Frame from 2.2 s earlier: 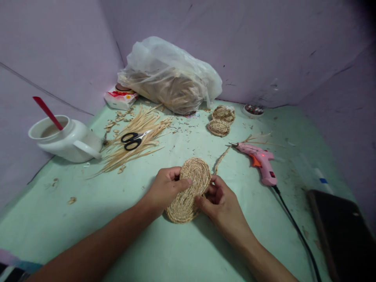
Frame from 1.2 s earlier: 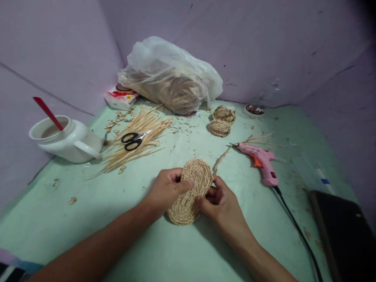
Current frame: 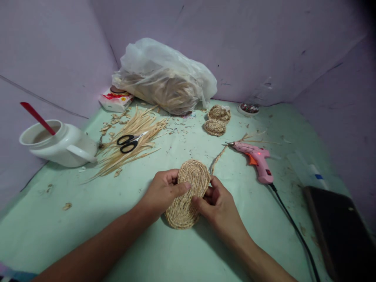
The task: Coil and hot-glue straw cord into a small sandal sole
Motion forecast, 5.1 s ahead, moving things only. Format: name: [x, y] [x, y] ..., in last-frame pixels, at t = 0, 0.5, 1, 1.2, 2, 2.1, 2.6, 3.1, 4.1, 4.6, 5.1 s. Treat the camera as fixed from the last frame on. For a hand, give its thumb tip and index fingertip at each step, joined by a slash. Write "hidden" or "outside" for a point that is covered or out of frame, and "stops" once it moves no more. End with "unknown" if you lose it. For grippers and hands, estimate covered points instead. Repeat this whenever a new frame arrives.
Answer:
coiled straw sandal sole with cord tail: [188, 194] [188, 195] [188, 194] [188, 194] [185, 189] [179, 183] [179, 183] [180, 181] [179, 179] [178, 177] [174, 179]
left hand: [199, 188]/[195, 183] [193, 177]/[192, 183] [193, 177]/[192, 183] [194, 178]/[192, 183] [191, 177]/[188, 172] [185, 173]/[183, 167] [172, 206]/[176, 191] [177, 201]/[176, 197] [174, 200]/[177, 197] [175, 197]/[175, 193] [166, 190]/[169, 185]
right hand: [190, 198]/[194, 179] [191, 198]/[194, 180] [191, 200]/[194, 179] [192, 198]/[195, 179] [191, 195]/[192, 178] [195, 190]/[195, 176] [190, 198]/[185, 195] [189, 194]/[188, 197] unknown

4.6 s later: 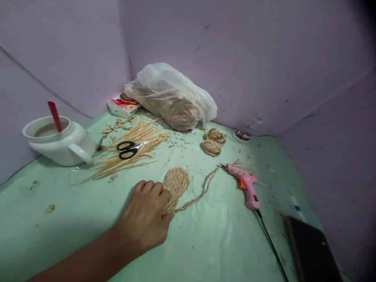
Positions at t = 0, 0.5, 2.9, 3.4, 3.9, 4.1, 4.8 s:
left hand: [168, 211]/[168, 207] [161, 203]/[164, 198] [164, 202]/[168, 186] [162, 205]/[168, 190] [161, 213]/[168, 191] [160, 212]/[167, 191] [163, 211]/[167, 189]

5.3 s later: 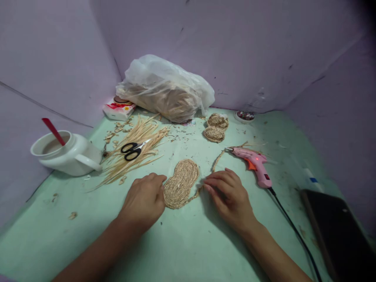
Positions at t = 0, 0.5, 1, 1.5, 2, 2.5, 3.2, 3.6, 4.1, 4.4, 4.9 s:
left hand: [162, 187]/[168, 181] [183, 196]/[177, 177] [176, 183]/[176, 180] [177, 181]/[180, 186] [178, 181]/[181, 187] [178, 181]/[180, 187] [176, 182]/[180, 186] [177, 183]/[179, 187] [171, 174]/[174, 173] [178, 182]/[171, 168] [184, 188]/[178, 175]
right hand: [208, 187]/[203, 186] [198, 187]/[176, 166] [189, 186]/[167, 164] [191, 186]/[170, 162] [189, 185]/[169, 162] [188, 184]/[170, 167] [187, 186]/[170, 166] [188, 184]/[169, 168] [211, 179]/[205, 162] [214, 180]/[209, 162] [213, 182]/[205, 164]

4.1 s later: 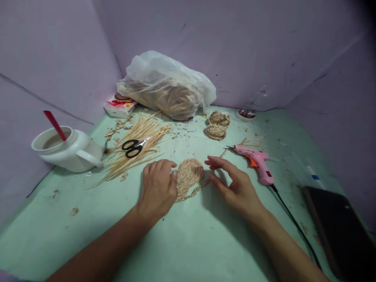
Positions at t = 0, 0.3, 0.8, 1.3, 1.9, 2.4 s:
pink hot glue gun: [257, 158] [257, 158] [257, 158] [256, 157] [296, 139] [217, 183]
left hand: [173, 171]/[176, 170] [179, 179]/[173, 165] [186, 185]/[179, 172] [182, 183]/[176, 175] [175, 181]/[178, 173] [171, 185]/[173, 178]
right hand: [213, 176]/[207, 159] [216, 177]/[211, 159] [215, 179]/[207, 161] [260, 167]/[265, 170] [284, 158]/[284, 160] [213, 191]/[213, 194]

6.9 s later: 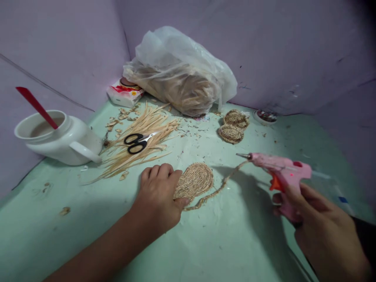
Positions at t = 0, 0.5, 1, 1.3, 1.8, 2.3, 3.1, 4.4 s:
pink hot glue gun: [286, 172] [313, 149] [287, 153] stops
left hand: [183, 196]/[182, 178] [180, 192]/[181, 174] [184, 199]/[182, 179] [185, 200]/[183, 178] [186, 197]/[185, 178] [187, 196]/[187, 179] [187, 195]/[186, 181] [185, 196]/[187, 186]
right hand: [281, 184]/[280, 183] [301, 155]/[299, 158] [282, 157]/[289, 161] [261, 158]/[266, 142] [210, 199]/[198, 162] [202, 197]/[193, 161] [203, 196]/[192, 160] [201, 188]/[190, 186]

